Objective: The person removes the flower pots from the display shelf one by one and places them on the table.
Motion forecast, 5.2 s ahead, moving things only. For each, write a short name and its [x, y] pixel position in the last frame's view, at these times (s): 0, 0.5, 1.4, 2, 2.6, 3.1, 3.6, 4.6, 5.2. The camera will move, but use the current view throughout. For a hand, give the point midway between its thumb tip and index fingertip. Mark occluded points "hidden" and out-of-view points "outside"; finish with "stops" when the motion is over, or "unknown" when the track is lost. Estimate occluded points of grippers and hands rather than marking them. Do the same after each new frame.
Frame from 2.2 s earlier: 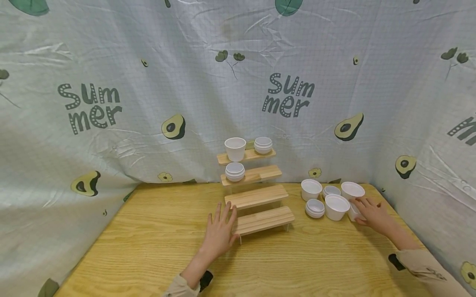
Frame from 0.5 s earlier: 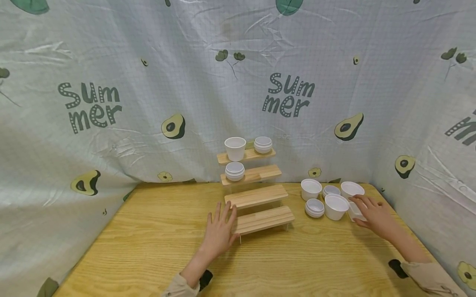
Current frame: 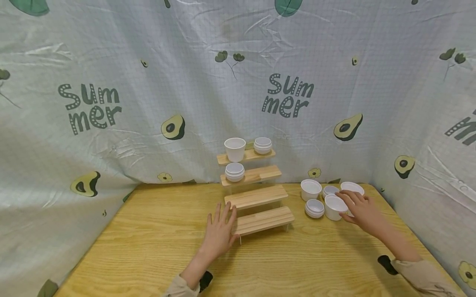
right hand: [332, 203] [309, 198] [272, 192] [249, 182] [233, 176] [224, 174] [220, 176] [225, 173] [231, 175]

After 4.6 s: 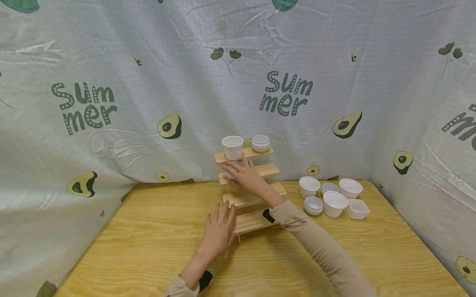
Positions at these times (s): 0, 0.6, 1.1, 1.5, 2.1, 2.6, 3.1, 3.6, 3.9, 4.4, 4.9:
small round ribbed white pot: [232, 172] [238, 173] [247, 177] [258, 186] [277, 203] [294, 218] [305, 229] [310, 231] [313, 231] stops
right hand: [222, 173] [228, 175] [236, 179] [248, 188] [267, 206] [286, 219] [297, 231] [302, 231] [305, 231] stops

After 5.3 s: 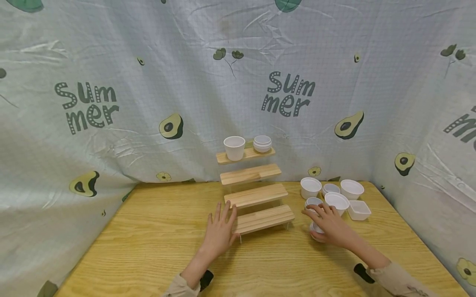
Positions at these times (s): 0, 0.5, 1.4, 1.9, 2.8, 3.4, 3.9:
right hand: [301, 221] [284, 196] [261, 157] [253, 146] [250, 148] [252, 150] [255, 154]

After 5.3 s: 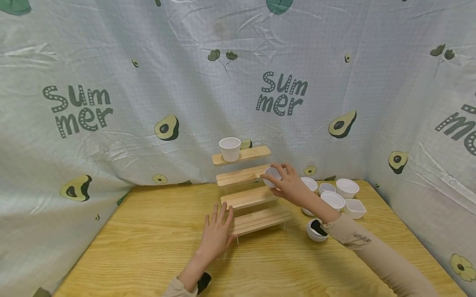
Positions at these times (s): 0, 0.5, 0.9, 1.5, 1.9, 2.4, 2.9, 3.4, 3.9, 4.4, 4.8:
small round ribbed white pot: [272, 177] [286, 190] [301, 205] [322, 214] [336, 218] [339, 225] stops
right hand: [262, 183] [275, 194] [291, 207] [313, 215] [327, 218] [331, 227] [331, 229] [331, 228] [330, 225] [316, 217] [297, 209]

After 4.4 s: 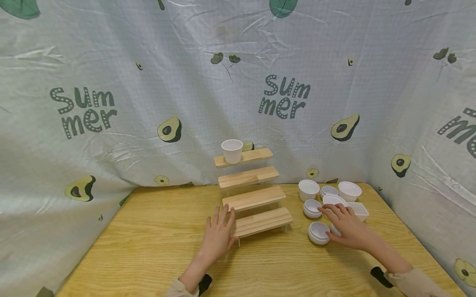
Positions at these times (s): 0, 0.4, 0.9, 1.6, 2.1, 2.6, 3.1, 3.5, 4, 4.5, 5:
tapered white flower pot: [232, 151] [232, 151] [232, 151] [232, 151] [232, 151] [232, 151] [230, 151] [230, 152] [231, 152] [235, 155] [241, 160]
right hand: [318, 220] [299, 211] [278, 198] [253, 175] [238, 160] [225, 149] [217, 151] [217, 151] [219, 152] [223, 155] [229, 162]

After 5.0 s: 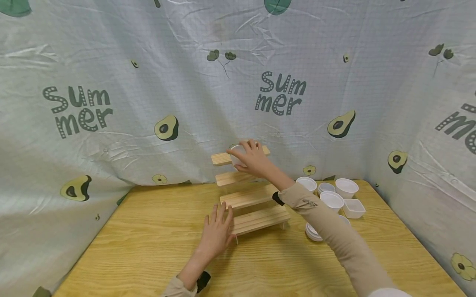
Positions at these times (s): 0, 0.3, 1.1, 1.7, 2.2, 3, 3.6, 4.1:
tapered white flower pot: [239, 157] [245, 162] [270, 179] [294, 200] [312, 214] [348, 225] [361, 227] [365, 228]
right hand: [227, 159] [234, 164] [258, 183] [280, 204] [297, 218] [332, 227] [346, 227] [351, 226]

